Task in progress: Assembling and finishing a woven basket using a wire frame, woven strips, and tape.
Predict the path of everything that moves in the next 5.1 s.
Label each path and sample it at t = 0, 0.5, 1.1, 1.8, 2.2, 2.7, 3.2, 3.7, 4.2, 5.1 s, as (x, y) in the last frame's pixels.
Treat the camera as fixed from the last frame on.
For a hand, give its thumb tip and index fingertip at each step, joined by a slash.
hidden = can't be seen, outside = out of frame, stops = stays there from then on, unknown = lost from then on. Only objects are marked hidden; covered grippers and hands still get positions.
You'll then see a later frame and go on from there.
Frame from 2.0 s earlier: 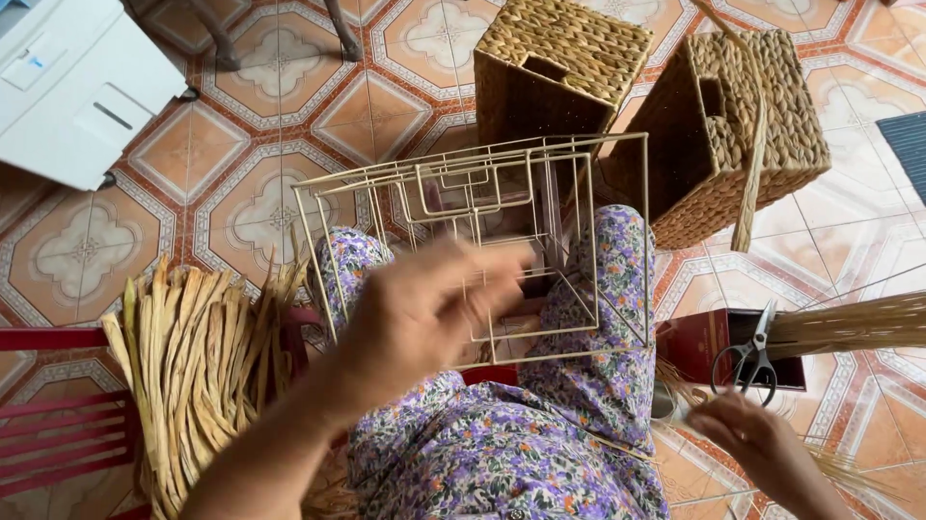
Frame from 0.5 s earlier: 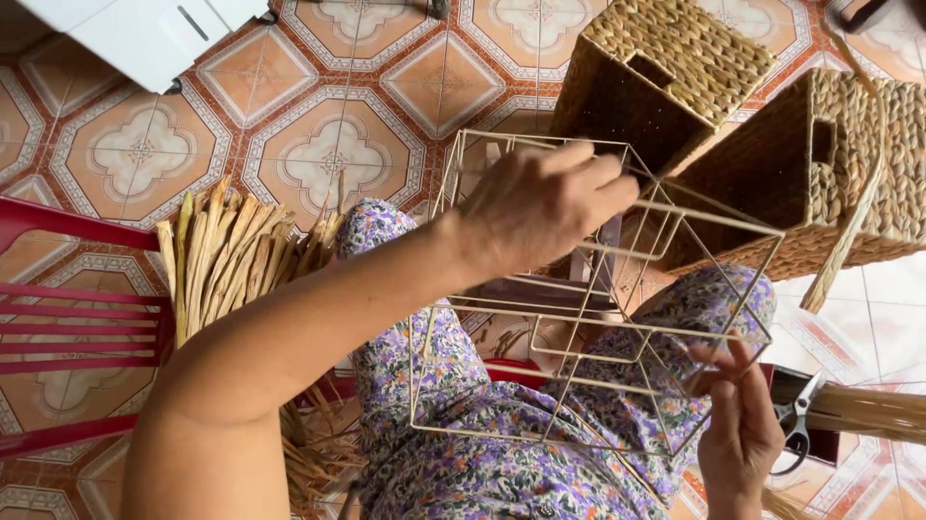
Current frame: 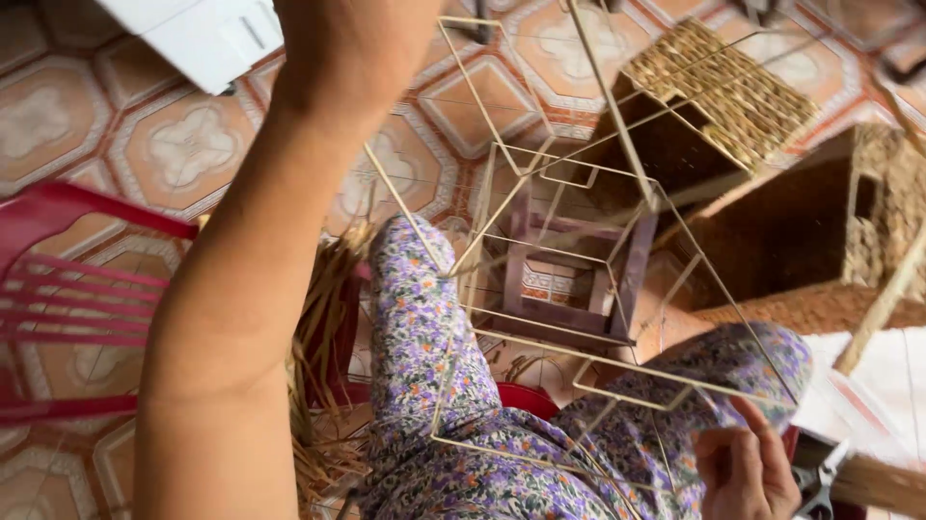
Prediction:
large wire basket frame: (608, 339) (624, 338) (635, 338) (628, 310) (638, 274) (659, 297) (564, 251) (554, 250) (558, 257) (594, 268)
small wire basket frame: hidden hidden (381, 164) (367, 189) stops

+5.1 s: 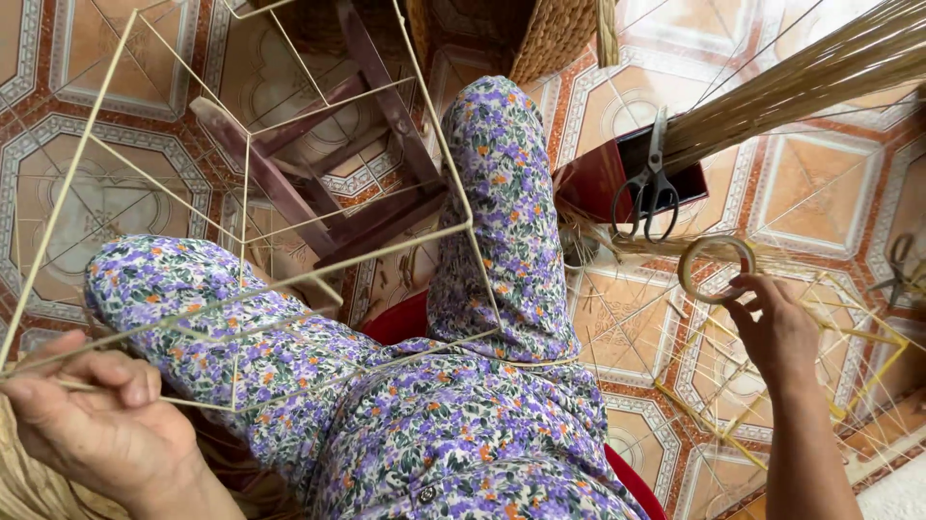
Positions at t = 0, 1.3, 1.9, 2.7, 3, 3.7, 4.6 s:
large wire basket frame: (275, 202) (214, 254) (214, 254) (249, 221) (263, 209) (255, 220) (235, 245)
roll of yellow tape: (716, 269) (451, 443) (319, 411) (210, 378) (223, 359) (683, 220) (509, 231)
left hand: (17, 395)/(86, 362) (356, 422)/(359, 407) (90, 425)/(92, 419) (53, 333)/(12, 317) (77, 327)/(60, 312) (94, 368)/(106, 359) (145, 352)/(118, 340)
right hand: (726, 303)/(736, 285) (491, 428)/(469, 401) (378, 465)/(378, 423) (253, 434)/(275, 384) (271, 406)/(287, 363) (708, 265)/(722, 231) (536, 250)/(507, 221)

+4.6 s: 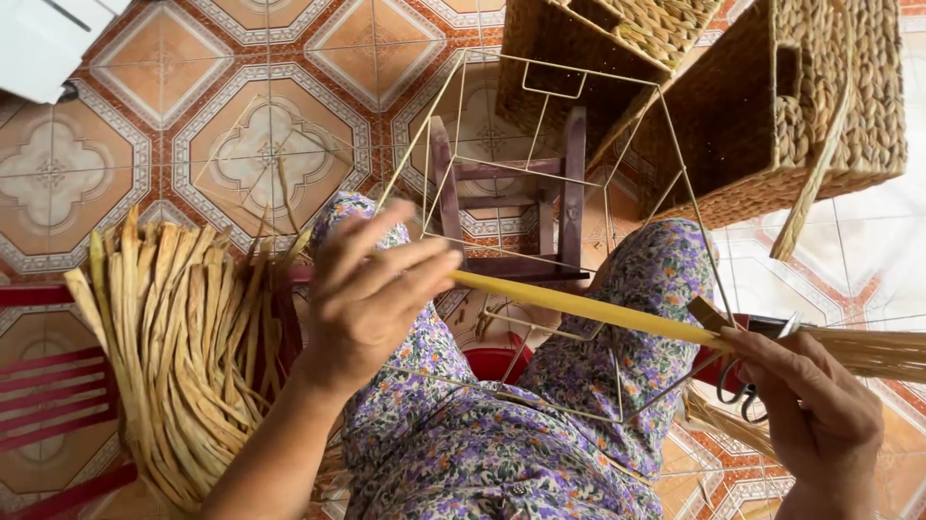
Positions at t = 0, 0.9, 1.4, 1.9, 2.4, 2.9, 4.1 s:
large wire basket frame: (543, 231) (515, 220) (489, 254) (556, 228) (532, 228) (513, 224) (531, 208)
roll of yellow tape: (735, 332) (685, 337) (573, 370) (442, 229) (385, 247) (527, 298) (778, 290)
left hand: (442, 268)/(444, 251) (675, 344)/(643, 340) (543, 498)/(475, 405) (370, 218)/(383, 209) (335, 221)/(351, 216) (340, 235)/(338, 222) (349, 219)/(349, 200)
right hand: (748, 358)/(744, 324) (714, 370)/(718, 320) (645, 438)/(622, 362) (432, 269)/(477, 243) (395, 283)/(404, 253) (551, 340)/(553, 305) (748, 281)/(759, 284)

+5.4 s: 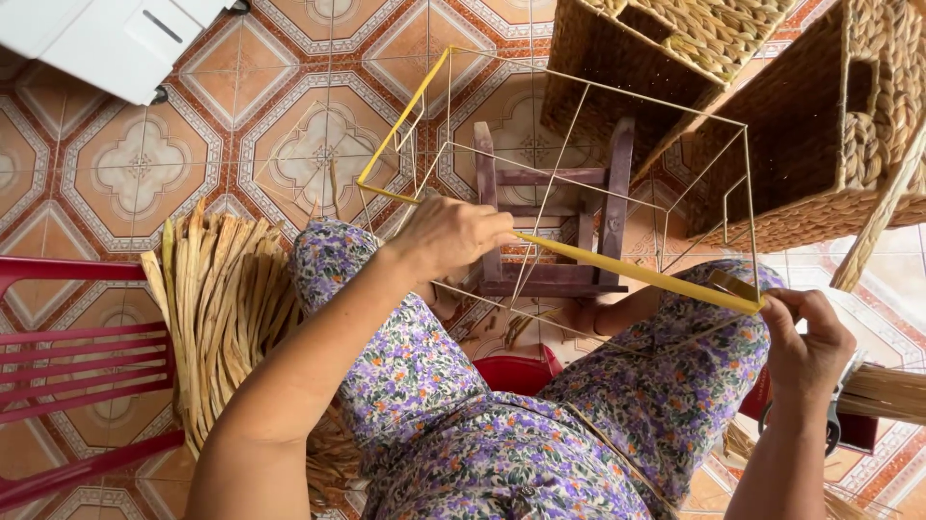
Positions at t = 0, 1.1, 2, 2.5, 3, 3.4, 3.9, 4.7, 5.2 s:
large wire basket frame: (564, 202) (531, 217) (519, 228) (504, 226) (530, 220) (539, 208) (535, 212) (580, 282) (564, 297)
roll of yellow tape: (745, 293) (673, 333) (477, 341) (717, 382) (768, 336) (732, 314) (706, 311) (607, 424) (427, 294)
left hand: (515, 242)/(505, 232) (649, 389)/(627, 352) (426, 335)/(433, 317) (409, 331)/(405, 321) (407, 312)/(403, 313) (435, 323)/(435, 310) (622, 316)/(622, 320) outside/(551, 483) (373, 314)/(366, 299)
right hand: (760, 300)/(767, 298) (670, 355)/(683, 315) (462, 374)/(486, 347) (703, 423)/(722, 401) (732, 333)/(755, 330) (729, 322)/(745, 322) (714, 323)/(727, 315) outside/(647, 427) (421, 369)/(464, 317)

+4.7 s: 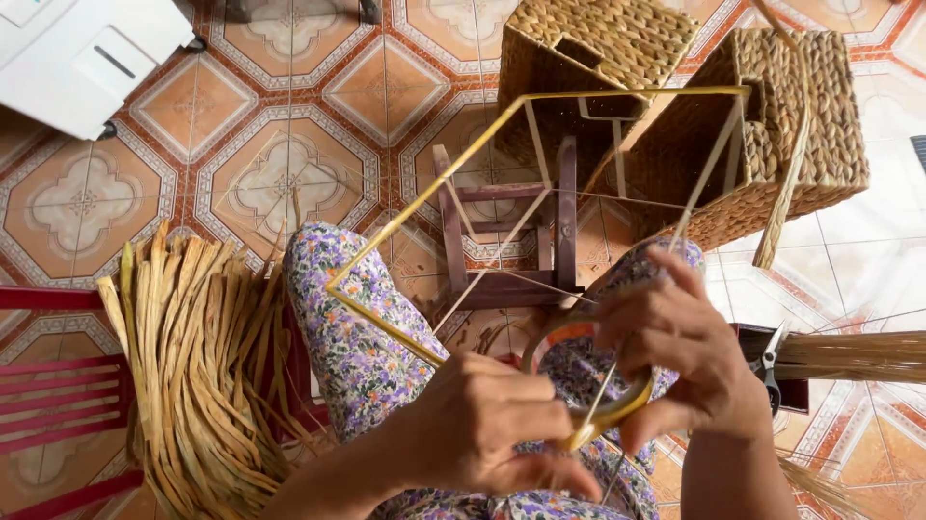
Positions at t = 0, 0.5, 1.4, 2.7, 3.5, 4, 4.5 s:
large wire basket frame: (550, 253) (537, 270) (528, 238) (517, 237) stops
roll of yellow tape: (586, 376) (412, 281) (389, 272) (706, 269) (761, 215) (744, 216) (700, 223)
left hand: (585, 484)/(542, 439) (363, 299)/(354, 290) (341, 265)/(345, 255) (331, 247)/(332, 243) (319, 236)/(322, 227) (424, 229)/(419, 230) (632, 221)/(627, 224)
right hand: (627, 454)/(621, 375) (411, 352)/(448, 299) (419, 307)/(410, 270) (710, 297)/(709, 269) (735, 227)/(746, 204) (718, 227)/(718, 219) (715, 225)/(715, 218)

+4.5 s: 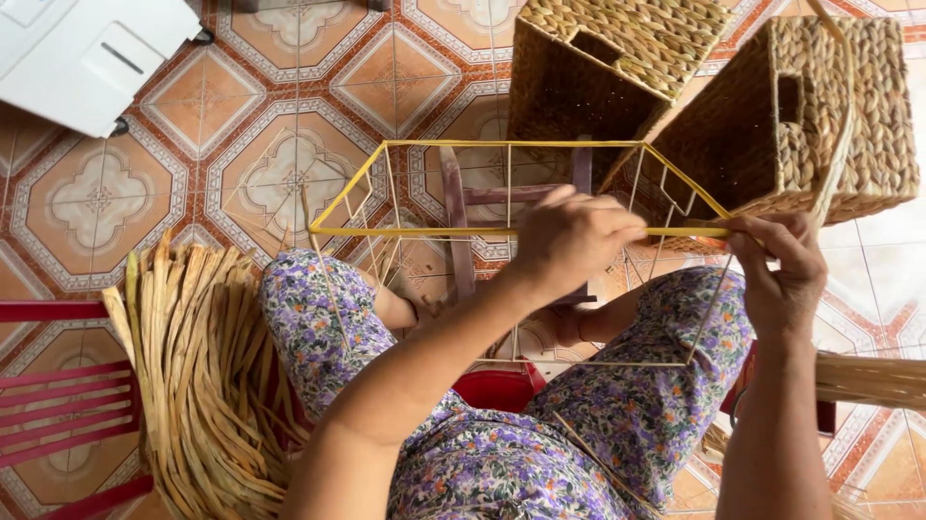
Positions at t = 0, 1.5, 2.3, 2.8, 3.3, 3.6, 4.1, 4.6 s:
large wire basket frame: (521, 238) (476, 197) (488, 185) (504, 177) (513, 166) (520, 165) (495, 166) (435, 206)
roll of yellow tape: (716, 231) (501, 296) (757, 260) (719, 275) (660, 251) (641, 253) (573, 253) (381, 263)
left hand: (643, 232)/(638, 234) (434, 316)/(409, 307) (441, 352)/(424, 344) (437, 354)/(425, 343) (483, 324)/(477, 314) (586, 300)/(575, 292) (645, 297)/(631, 296) (286, 270)/(323, 293)
right hand: (732, 234)/(732, 227) (505, 321)/(508, 285) (753, 302)/(750, 262) (695, 283)/(711, 263) (675, 274)/(689, 248) (674, 276)/(677, 253) (647, 289)/(611, 294) (416, 285)/(420, 249)

